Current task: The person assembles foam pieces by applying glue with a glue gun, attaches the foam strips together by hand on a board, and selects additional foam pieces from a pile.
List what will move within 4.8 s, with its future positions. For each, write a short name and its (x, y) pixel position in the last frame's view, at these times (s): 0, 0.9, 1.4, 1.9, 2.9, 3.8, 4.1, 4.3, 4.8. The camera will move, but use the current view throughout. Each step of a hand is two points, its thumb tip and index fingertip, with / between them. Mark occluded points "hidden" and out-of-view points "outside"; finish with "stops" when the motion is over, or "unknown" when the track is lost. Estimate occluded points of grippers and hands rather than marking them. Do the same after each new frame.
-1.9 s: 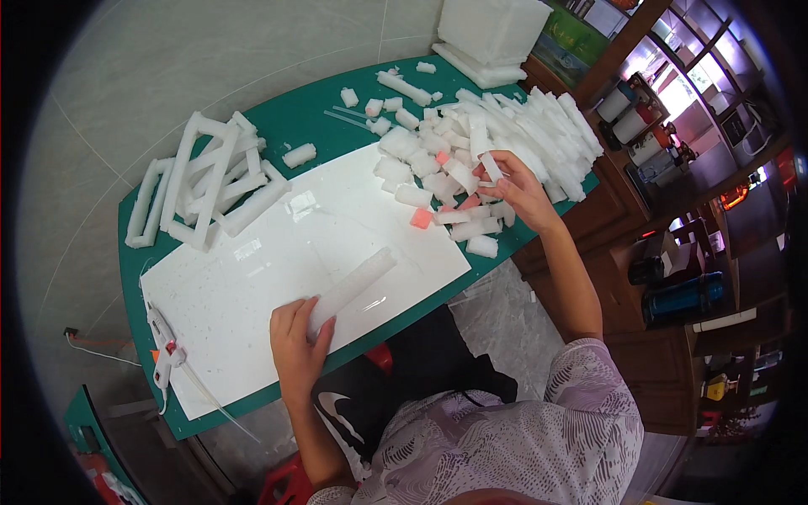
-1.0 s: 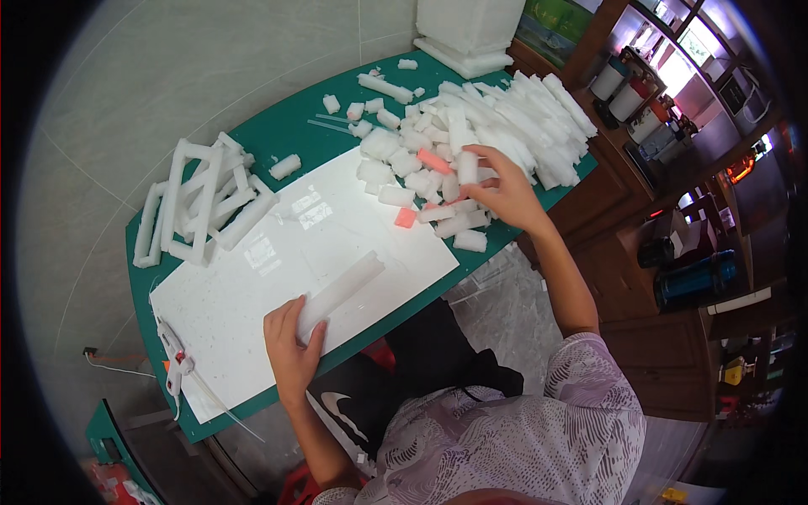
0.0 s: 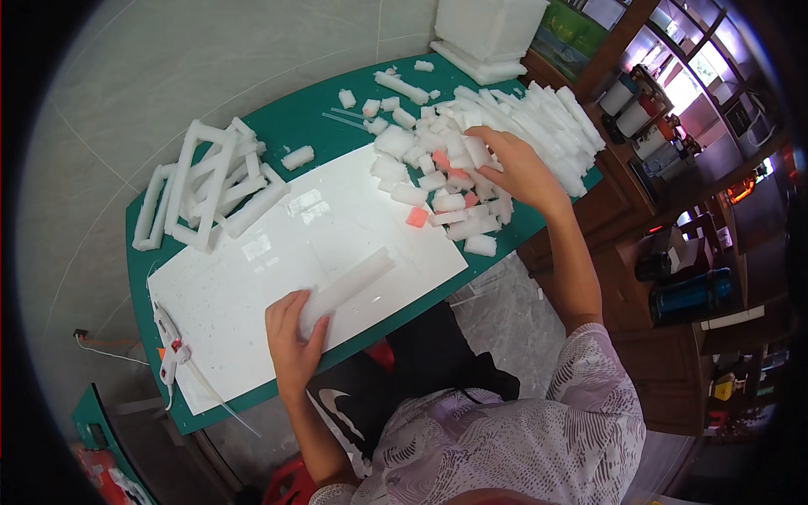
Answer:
white hot glue gun: (170, 341) (170, 341) (170, 341) (170, 341) (170, 341) (170, 341) (170, 341) (170, 339) (206, 297)
short white foam block: hidden (389, 272) (386, 279) (375, 289) (410, 233) (272, 222) (275, 230) (272, 233) (270, 214)
short white foam block: (477, 150) (361, 280) (349, 290) (361, 291) (403, 233) (265, 226) (268, 233) (266, 236) (265, 211)
left hand: (321, 317)/(305, 292) (372, 298)/(339, 254) (342, 300)/(339, 262) (357, 302)/(351, 289) (336, 308)/(326, 283) (178, 375)/(164, 349) (177, 368)/(161, 339) (177, 367)/(161, 341) (212, 321)/(193, 291)
right hand: (481, 168)/(469, 135) (386, 301)/(372, 248) (387, 310)/(364, 255) (378, 314)/(354, 263) (404, 248)/(407, 229) (275, 230)/(262, 221) (281, 239)/(264, 228) (278, 244)/(262, 230) (279, 228)/(267, 208)

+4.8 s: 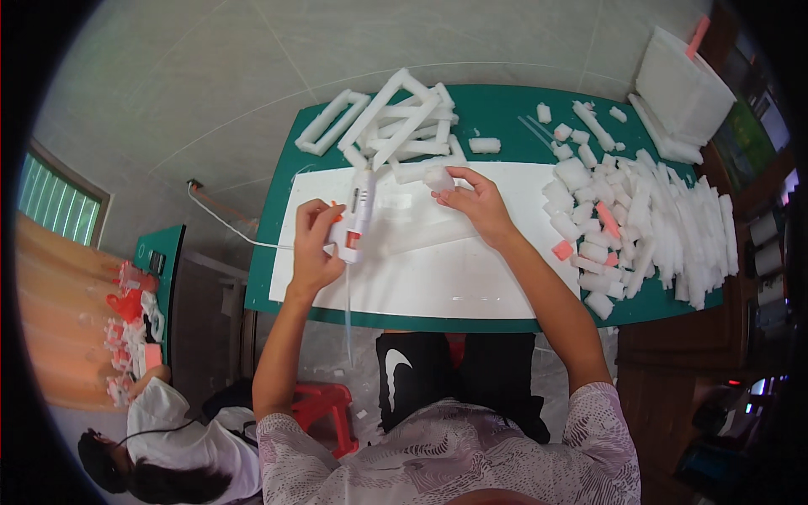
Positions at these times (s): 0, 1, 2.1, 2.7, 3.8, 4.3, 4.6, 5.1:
white hot glue gun: (357, 217) (422, 197) (420, 198) (420, 199) (421, 200) (429, 201) (430, 206) (435, 206)
short white foam block: (439, 181) (467, 171) (470, 174) (470, 175) (468, 177) (484, 175) (494, 173) (498, 173)
short white foam block: (436, 175) (468, 167) (471, 170) (472, 171) (470, 173) hidden hidden hidden
left hand: (340, 239)/(339, 207) (388, 226)/(406, 197) (385, 225)/(405, 198) (386, 225)/(405, 199) (385, 227)/(404, 201) (397, 222)/(417, 195) (403, 224)/(417, 202) (408, 224)/(420, 202)
right hand: (441, 196)/(438, 174) (465, 184)/(469, 160) (467, 187)/(471, 163) (469, 189)/(470, 163) (467, 191)/(467, 165) (480, 186)/(483, 163) (489, 188)/(490, 165) (492, 187)/(494, 168)

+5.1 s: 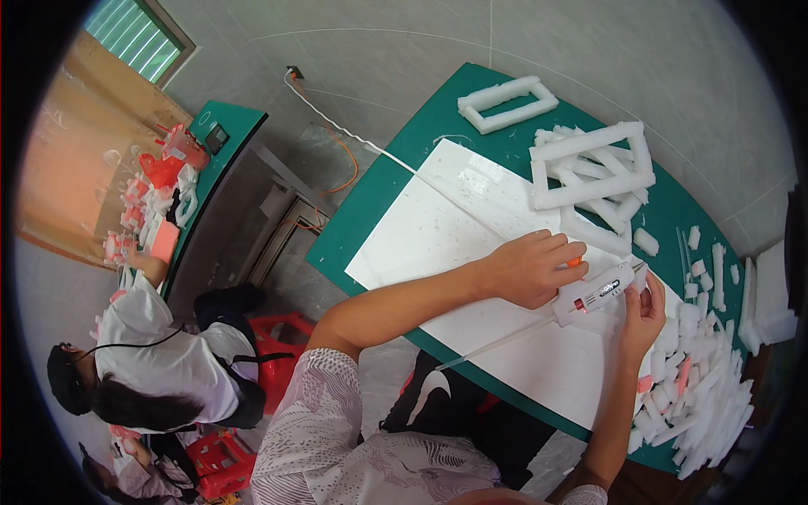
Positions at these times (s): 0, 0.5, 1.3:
left hand: (548, 278)/(578, 271) (548, 282)/(577, 271) (529, 277)/(573, 264)

